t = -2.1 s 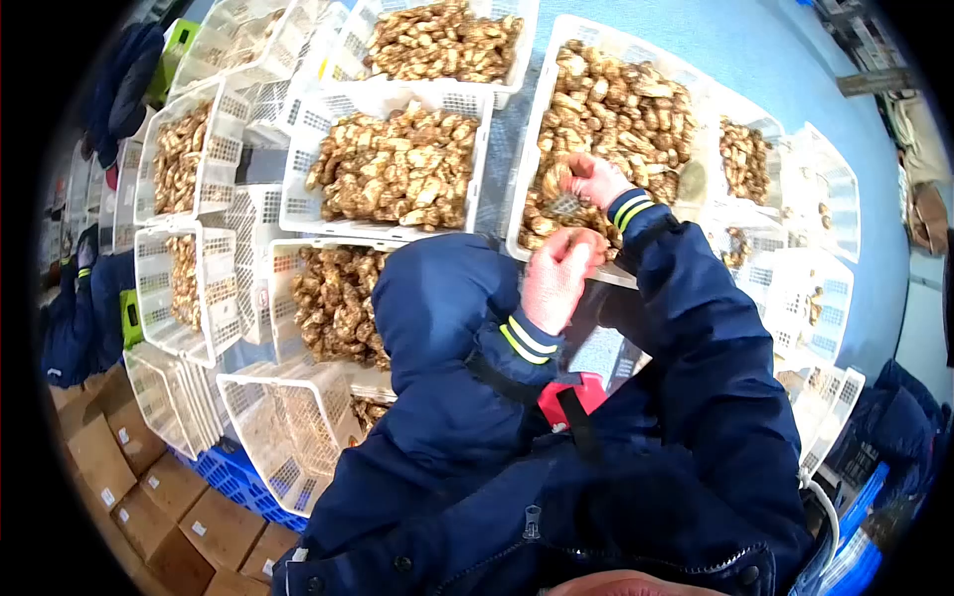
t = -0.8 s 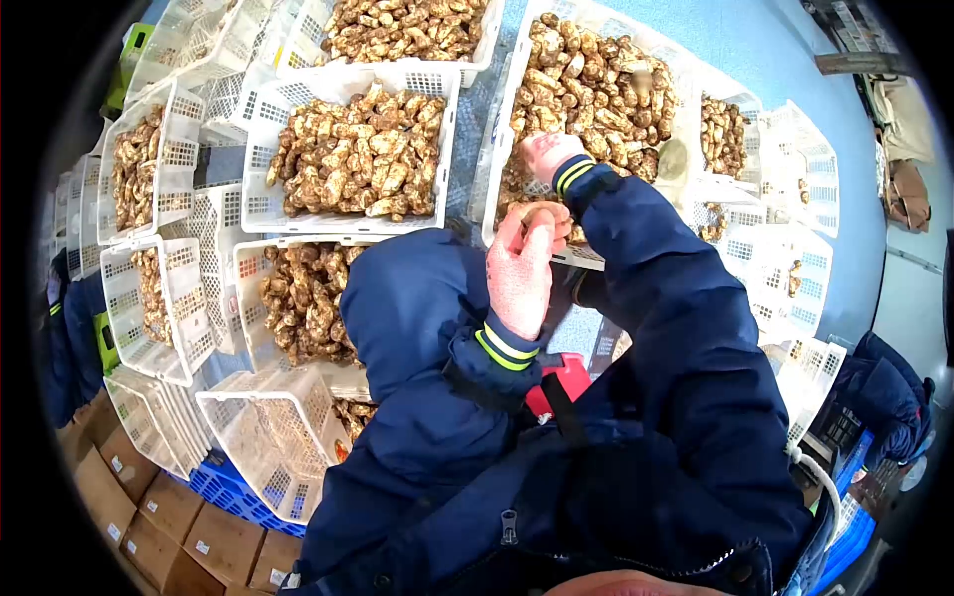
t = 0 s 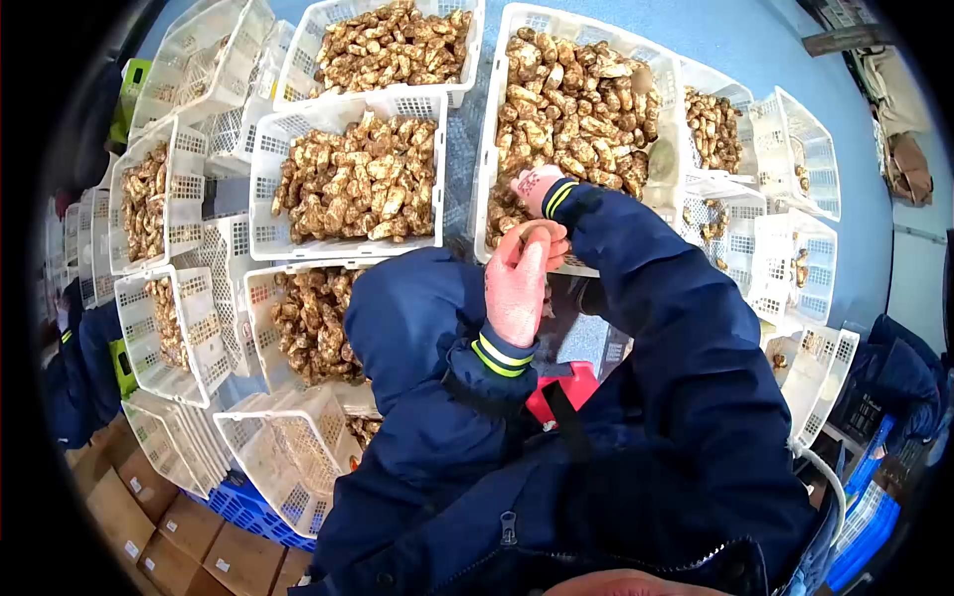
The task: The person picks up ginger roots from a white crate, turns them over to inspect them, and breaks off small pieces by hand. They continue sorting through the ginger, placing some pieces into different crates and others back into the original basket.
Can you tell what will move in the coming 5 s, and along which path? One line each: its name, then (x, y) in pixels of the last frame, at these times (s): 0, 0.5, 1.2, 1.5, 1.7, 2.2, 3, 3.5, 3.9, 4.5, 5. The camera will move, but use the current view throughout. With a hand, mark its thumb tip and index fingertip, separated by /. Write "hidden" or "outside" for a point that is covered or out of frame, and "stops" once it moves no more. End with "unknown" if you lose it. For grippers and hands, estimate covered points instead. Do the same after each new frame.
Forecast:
knobby brown ginger root: (520, 173) (565, 189) (652, 160) (651, 168) (731, 123) hidden hidden hidden hidden hidden hidden
long tan ginger root: hidden hidden hidden hidden hidden (647, 87) (581, 246) (577, 234) (648, 246) hidden hidden
left hand: (541, 229)/(551, 220) (543, 228)/(549, 218) (555, 233)/(561, 229) (551, 235)/(560, 229) (558, 239)/(564, 232) (587, 243)/(590, 238) (574, 252)/(589, 246) (581, 253)/(585, 249) (592, 263)/(597, 252) (584, 244)/(591, 242) (583, 243)/(596, 240)
right hand: (527, 194)/(522, 184) (593, 198)/(567, 157) (685, 153)/(654, 124) (679, 157)/(649, 133) (745, 119)/(714, 110) (637, 91)/(648, 77) (643, 207)/(610, 178) (601, 229)/(585, 205) (685, 223)/(671, 191) (674, 132)/(674, 109) (644, 92)/(628, 87)

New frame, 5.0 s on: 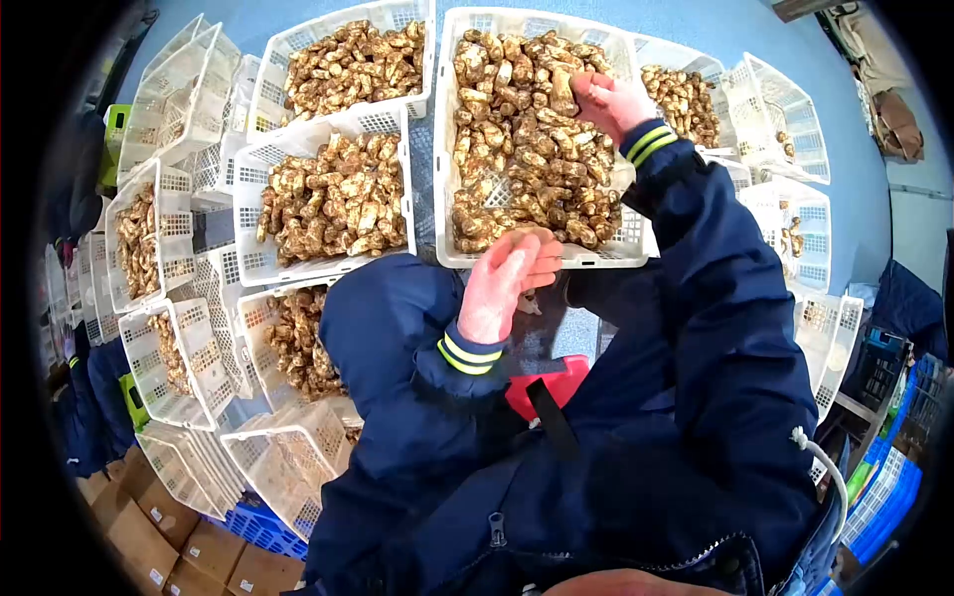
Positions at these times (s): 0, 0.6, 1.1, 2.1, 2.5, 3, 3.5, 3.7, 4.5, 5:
plump pale ginger root: (562, 92) (584, 194) (528, 222) (516, 241) (559, 169) hidden hidden hidden hidden hidden
long white-tipped ginger root: hidden hidden hidden hidden hidden (558, 57) (601, 82) (608, 106) (576, 168) (535, 198)
left hand: (525, 236)/(545, 231) (510, 237)/(535, 235) (498, 231)/(489, 203) (478, 220)/(500, 198) (498, 227)/(500, 201) (523, 224)/(539, 221) (526, 237)/(542, 229) (519, 236)/(533, 229) (517, 229)/(555, 228) (507, 239)/(524, 225)
right hand: (586, 74)/(571, 71) (612, 207)/(564, 167) (536, 240)/(519, 194) (558, 218)/(533, 187) (569, 189)/(564, 158) (554, 65)/(556, 41) (628, 87)/(604, 54) (629, 93)/(606, 71) (598, 169)/(569, 142) (548, 204)/(526, 154)

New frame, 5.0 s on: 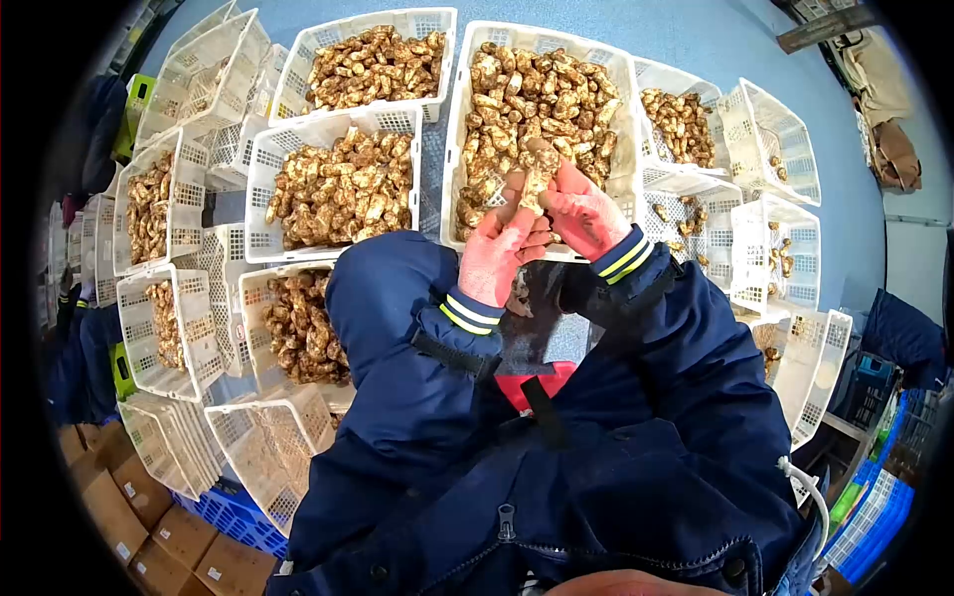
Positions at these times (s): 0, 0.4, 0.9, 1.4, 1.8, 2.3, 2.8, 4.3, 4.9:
long white-tipped ginger root: (537, 179) (544, 181) (551, 180) (771, 311) hidden hidden hidden hidden hidden
left hand: (509, 215)/(525, 206) (525, 210)/(534, 206) (507, 219)/(505, 196) (510, 218)/(520, 211) (514, 222)/(522, 220) (512, 233)/(522, 227) (526, 214)/(538, 216) (528, 217)/(543, 217) (524, 226)/(535, 221)
right hand: (548, 179)/(531, 141) (564, 191)/(539, 149) (574, 169)/(549, 146) (795, 302)/(790, 296) (820, 337)/(815, 324) (773, 155)/(750, 140) (563, 74)/(571, 62) (550, 109)/(547, 103) (556, 113)/(539, 83)

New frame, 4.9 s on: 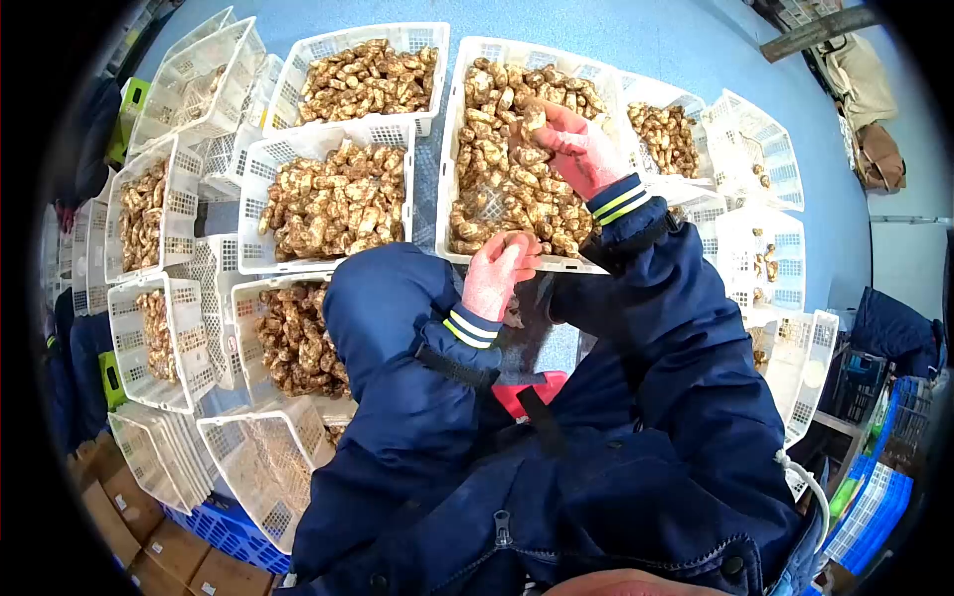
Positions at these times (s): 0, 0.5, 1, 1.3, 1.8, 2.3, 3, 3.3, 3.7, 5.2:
stubby brown ginger root: (531, 122) (521, 104) hidden hidden hidden hidden hidden hidden hidden hidden
brown-capped ginger root: hidden hidden (539, 93) (556, 153) (536, 224) (544, 241) (427, 67) hidden hidden hidden
thick pale ginger root: hidden hidden hidden hidden hidden hidden hidden (521, 75) (532, 80) (503, 203)
left hand: (519, 236)/(529, 231) (526, 236)/(537, 232) (518, 227)/(533, 225) (517, 231)/(499, 206) (535, 245)/(540, 235) (546, 241)/(558, 256) (520, 225)/(534, 229) (526, 225)/(539, 226) (527, 228)/(543, 232) (506, 223)/(491, 189)
right hand: (551, 128)/(533, 99) (556, 96)/(546, 90) (530, 94)/(539, 81) (583, 131)/(565, 136) (579, 178)/(556, 170) (544, 221)/(521, 201) (477, 42)/(474, 36) (512, 75)/(530, 62) (540, 66)/(538, 60) (531, 207)/(547, 211)

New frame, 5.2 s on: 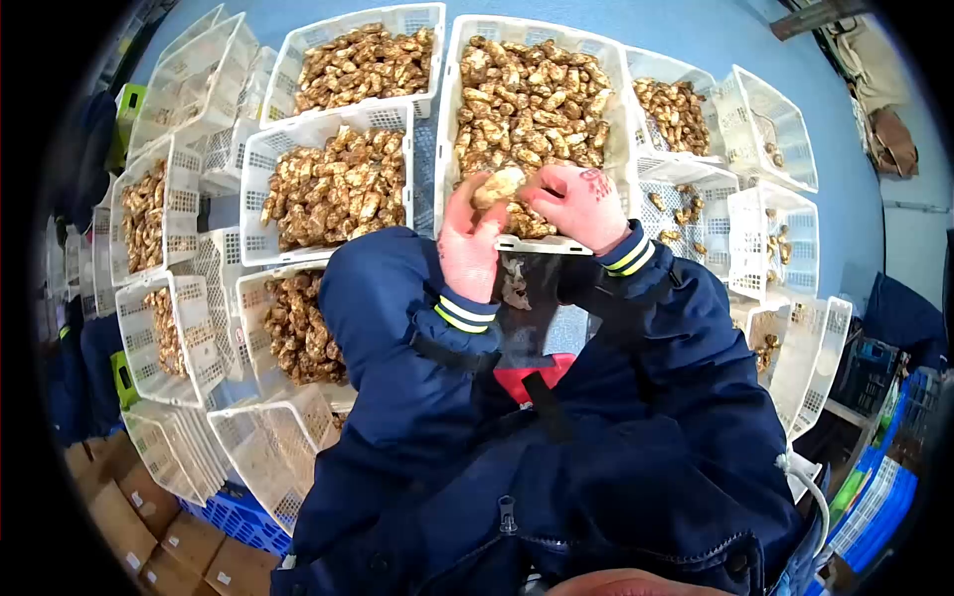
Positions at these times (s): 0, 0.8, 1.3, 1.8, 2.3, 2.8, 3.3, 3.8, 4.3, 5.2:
thick pale ginger root: (498, 186) (543, 153) (627, 113) hidden hidden hidden hidden hidden hidden hidden
curved white ginger root: hidden hidden hidden (520, 63) (525, 84) (480, 130) (495, 135) (518, 144) hidden hidden
mottled white-tipped ginger root: hidden hidden hidden hidden hidden hidden hidden hidden (507, 66) (495, 97)
left hand: (501, 207)/(485, 171) (503, 209)/(507, 191) (502, 209)/(510, 195) (510, 207)/(520, 195) (515, 210)/(524, 199) (510, 216)/(516, 204) (508, 212)/(518, 204) (511, 214)/(520, 205) (517, 212)/(525, 202) (508, 216)/(517, 206)
right hand: (527, 189)/(544, 193) (559, 165)/(543, 126) (653, 108)/(635, 102) (508, 63)/(525, 47) (541, 83)/(533, 74) (495, 129)/(473, 99) (512, 133)/(499, 114) (524, 140)/(518, 134) (514, 69)/(507, 61) (510, 79)/(501, 76)

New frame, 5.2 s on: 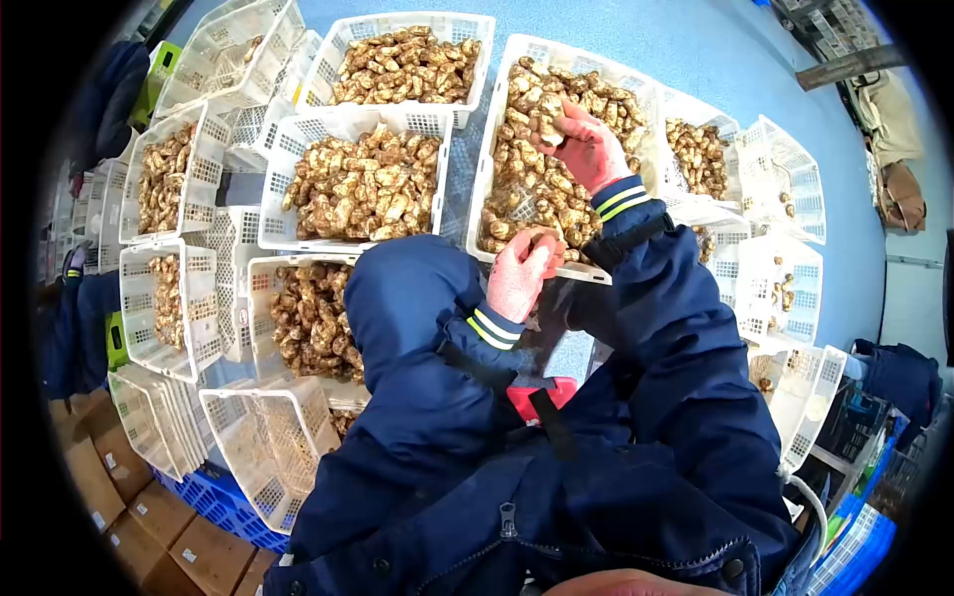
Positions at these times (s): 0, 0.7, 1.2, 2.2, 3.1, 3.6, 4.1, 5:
mottled white-tipped ginger root: (550, 122) (672, 135) hidden hidden hidden hidden hidden hidden
dark-capped ginger root: hidden hidden (533, 94) (554, 217) (548, 213) (570, 195) (753, 294) hidden
left hand: (548, 238)/(556, 230) (553, 238)/(561, 231) (555, 234)/(562, 226) (519, 220)/(522, 204) (533, 227)/(531, 202) (533, 223)/(536, 206) (535, 223)/(541, 212) (541, 221)/(551, 216)
right hand: (568, 107)/(558, 103) (678, 127)/(663, 123) (525, 88)/(539, 80) (569, 234)/(561, 194) (559, 229)/(544, 197) (583, 206)/(560, 183) (750, 296)/(753, 297) (604, 90)/(594, 90)

